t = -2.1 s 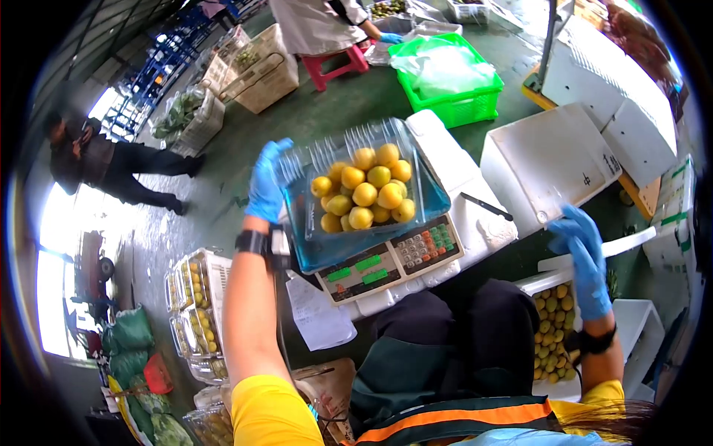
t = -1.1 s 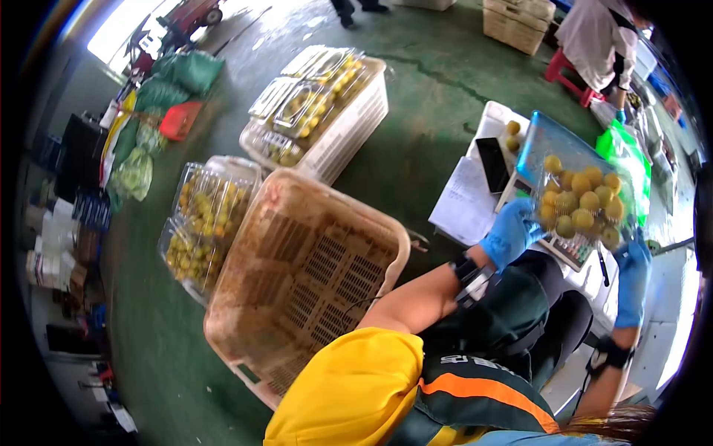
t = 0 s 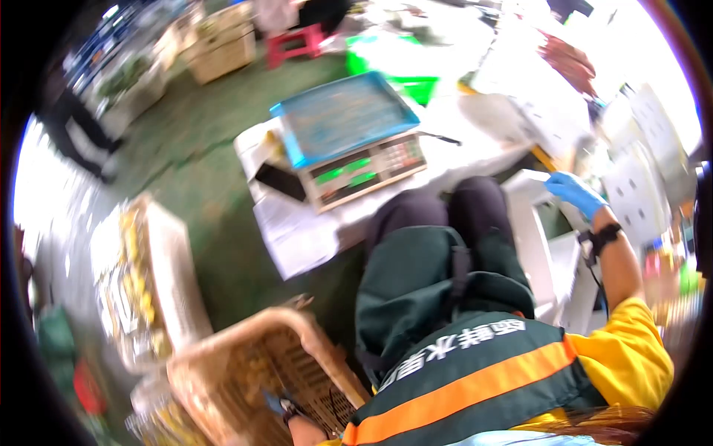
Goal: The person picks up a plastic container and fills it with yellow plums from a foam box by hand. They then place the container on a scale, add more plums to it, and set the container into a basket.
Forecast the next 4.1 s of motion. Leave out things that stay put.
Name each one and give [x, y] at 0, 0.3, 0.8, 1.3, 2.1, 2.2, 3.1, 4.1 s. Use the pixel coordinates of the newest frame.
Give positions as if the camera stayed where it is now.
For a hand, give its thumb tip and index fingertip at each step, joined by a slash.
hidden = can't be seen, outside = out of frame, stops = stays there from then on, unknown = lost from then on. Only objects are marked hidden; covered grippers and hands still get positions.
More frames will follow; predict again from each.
clear plastic clamshell container of plums: [254, 385] [250, 365] hidden hidden hidden hidden hidden hidden
clear plastic clamshell container: hidden hidden hidden hidden [527, 355] [530, 355] hidden [570, 144]
left hand: [265, 390]/[267, 384] [230, 400]/[226, 400] [282, 215]/[258, 194] [377, 163]/[355, 141] [463, 191]/[475, 170] [468, 192]/[472, 173] [454, 197]/[472, 178] [545, 160]/[528, 142]
right hand: [550, 189]/[548, 187] [547, 215]/[545, 212] [555, 258]/[553, 264] [606, 313]/[600, 320] [521, 337]/[516, 343] [526, 342]/[523, 346] [519, 311]/[519, 312] [570, 212]/[563, 203]

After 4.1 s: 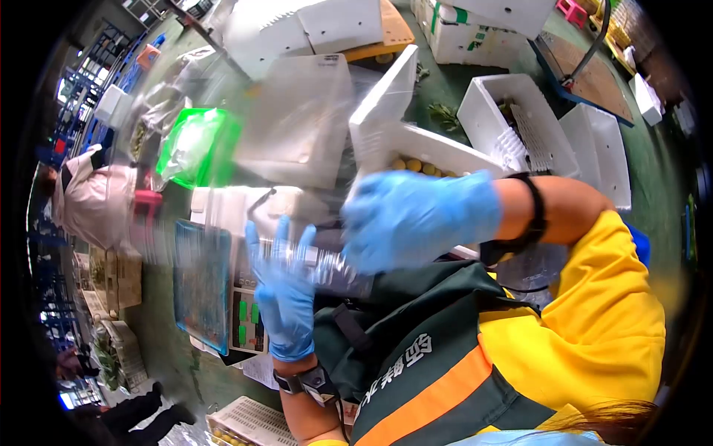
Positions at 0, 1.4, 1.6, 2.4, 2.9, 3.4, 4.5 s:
clear plastic clamshell container: [267, 195] [288, 202] [291, 190] [307, 169] [284, 177] [288, 174] [294, 173]
handful of three yellow plums: hidden hidden hidden [311, 151] [312, 204] stops
left hand: [263, 287]/[256, 226] [297, 238]/[268, 229] [297, 232]/[267, 225] [298, 213]/[263, 202] [279, 213]/[253, 205] stops
right hand: [375, 250]/[352, 255] [408, 227]/[407, 228] [423, 235]/[424, 237] [321, 167]/[286, 130] [373, 209]/[370, 209] [377, 212]/[376, 205] [406, 211]/[397, 212]

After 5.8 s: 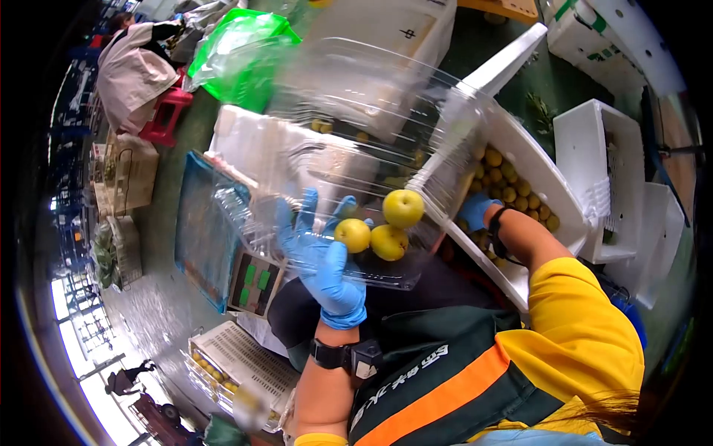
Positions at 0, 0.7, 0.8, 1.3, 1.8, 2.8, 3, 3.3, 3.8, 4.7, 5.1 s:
clear plastic clamshell container: [356, 173] [347, 266] [348, 272] [356, 300] [364, 290] [384, 272] [382, 271] [384, 268] [382, 271] [381, 279] [384, 277]
handful of three yellow plums: [382, 229] [369, 311] [348, 318] hidden hidden hidden hidden hidden hidden hidden hidden
handful of two yellow plums: hidden [309, 303] [319, 288] [329, 317] [335, 315] hidden hidden hidden hidden hidden hidden
blemished yellow plum: [389, 242] [374, 325] [354, 337] [349, 390] [381, 394] hidden hidden hidden hidden hidden hidden
handful of two yellow plums: hidden hidden hidden hidden hidden hidden hidden hidden [521, 188] [433, 294] [380, 274]
left hand: [340, 250]/[287, 198] [328, 310]/[297, 264] [321, 318]/[295, 274] [323, 338]/[305, 290] [334, 333]/[319, 288] [344, 317]/[305, 267] [337, 305]/[310, 261] [339, 298]/[306, 254] [337, 316]/[301, 267] [351, 331]/[320, 281] [345, 319]/[319, 272]
right hand: [470, 225]/[458, 216] [381, 309]/[325, 318] [385, 339]/[367, 344] [374, 405]/[336, 376] [396, 415]/[367, 379] [466, 184]/[459, 174] [464, 182]/[459, 174] [459, 180]/[461, 175] [543, 159]/[511, 173] [447, 329]/[413, 256] [464, 205]/[450, 185]

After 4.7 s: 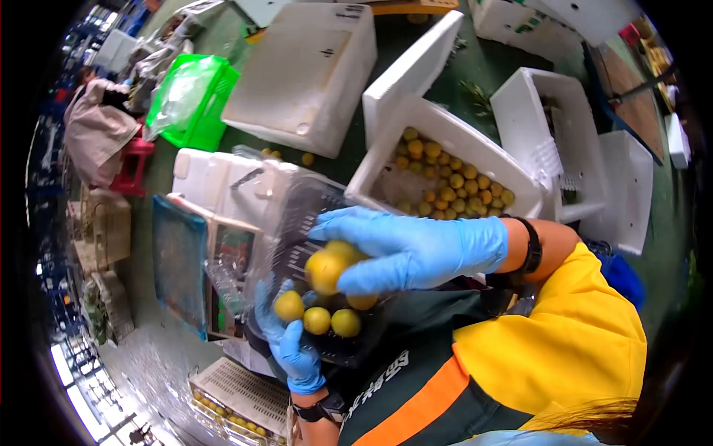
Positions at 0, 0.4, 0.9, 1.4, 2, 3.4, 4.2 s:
handful of two yellow plums: [333, 265] [323, 272] [343, 268] [343, 274] [347, 278] [344, 289] [348, 277]
handful of three yellow plums: hidden hidden hidden hidden [352, 227] [313, 270] [320, 257]
left hand: [298, 323]/[267, 284] [294, 315]/[270, 279] [289, 307]/[261, 277] [288, 314]/[262, 283] [302, 320]/[264, 284] [291, 323]/[276, 292] [293, 307]/[264, 277]
right hand: [342, 291]/[318, 239] [410, 199]/[394, 184] [411, 218]/[399, 207] [415, 207]/[412, 205] [400, 143]/[302, 200] [419, 190]/[404, 173] [415, 219]/[406, 212]

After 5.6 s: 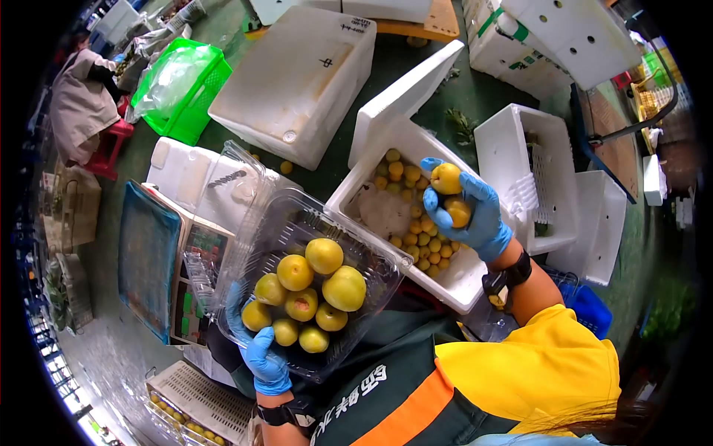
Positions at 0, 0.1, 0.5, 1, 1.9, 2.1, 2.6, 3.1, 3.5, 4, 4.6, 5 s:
clear plastic clamshell container: [306, 281] [307, 280] [290, 286] [294, 281] [294, 284] [305, 286] [307, 280] [311, 275] [299, 284] [290, 288] [300, 283] [306, 291]
handful of two yellow plums: [324, 295] [324, 295] [323, 297] [325, 298] [326, 297] [319, 300] [325, 298] [334, 295] [329, 298] [317, 305] [321, 304] [316, 313]
handful of three yellow plums: [296, 272] [297, 272] [290, 277] [299, 271] [299, 272] [294, 277] [301, 276] [311, 271] [307, 272] [300, 277] hidden hidden
handful of two yellow plums: [451, 194] [448, 199] [317, 264] [347, 278] [312, 262] [270, 259] [283, 254] [293, 250] [290, 250] [284, 255] [282, 256] [274, 267]
handful of three yellow plums: hidden hidden hidden hidden hidden hidden hidden [440, 186] [382, 255] [327, 300] [320, 251] [308, 268]
right hand: [470, 171]/[425, 164] [470, 170]/[413, 167] [349, 270]/[276, 248] [356, 291]/[314, 168] [327, 294]/[258, 228] [404, 137]/[394, 117] [421, 229]/[413, 219] [441, 201]/[431, 176] [397, 199]/[340, 241] [338, 327]/[282, 269] [423, 147]/[407, 114] [410, 244]/[391, 233]

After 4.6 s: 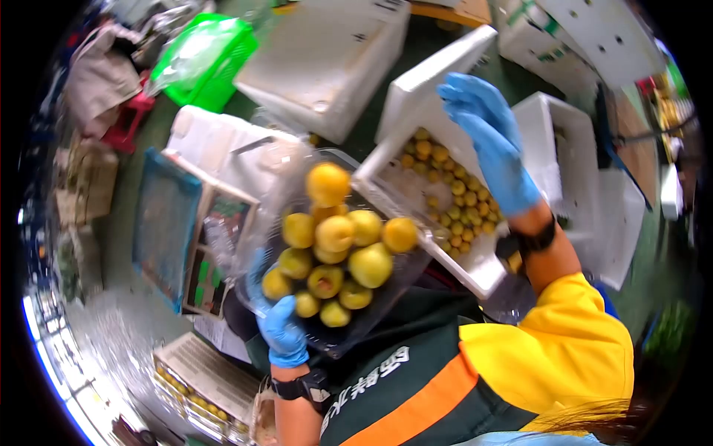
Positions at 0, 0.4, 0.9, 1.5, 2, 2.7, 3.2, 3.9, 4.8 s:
clear plastic clamshell container: [329, 251] [330, 262] [334, 248] [334, 248] [315, 259] [336, 256] [337, 255] [342, 245] [313, 261]
handful of two yellow plums: [349, 273] [339, 285] [352, 273] [352, 271] [348, 271] hidden hidden hidden hidden
handful of two yellow plums: [312, 221] [299, 234] [316, 225] [316, 221] hidden hidden hidden hidden hidden
handful of three yellow plums: [352, 219] [334, 237] [356, 226] [356, 216] hidden hidden hidden hidden hidden
handful of three yellow plums: hidden hidden hidden [476, 185] [361, 245] [360, 236] [362, 242] [383, 222] hidden
handful of two yellow plums: hidden hidden hidden hidden hidden hidden hidden [494, 160] [293, 265]
left hand: [292, 301]/[264, 253] [284, 302]/[272, 270] [292, 289]/[266, 255] [282, 287]/[268, 255] [274, 286]/[263, 259] [282, 297]/[268, 261] [282, 289]/[263, 256] [294, 292]/[274, 249] [288, 297]/[267, 259]
right hand: [466, 118]/[452, 84] [434, 224]/[415, 212] [420, 231]/[416, 227] [488, 184]/[457, 158] [355, 267]/[296, 210] [442, 218]/[432, 196] [450, 238]/[445, 234] [508, 135]/[468, 148] [296, 282]/[258, 242]

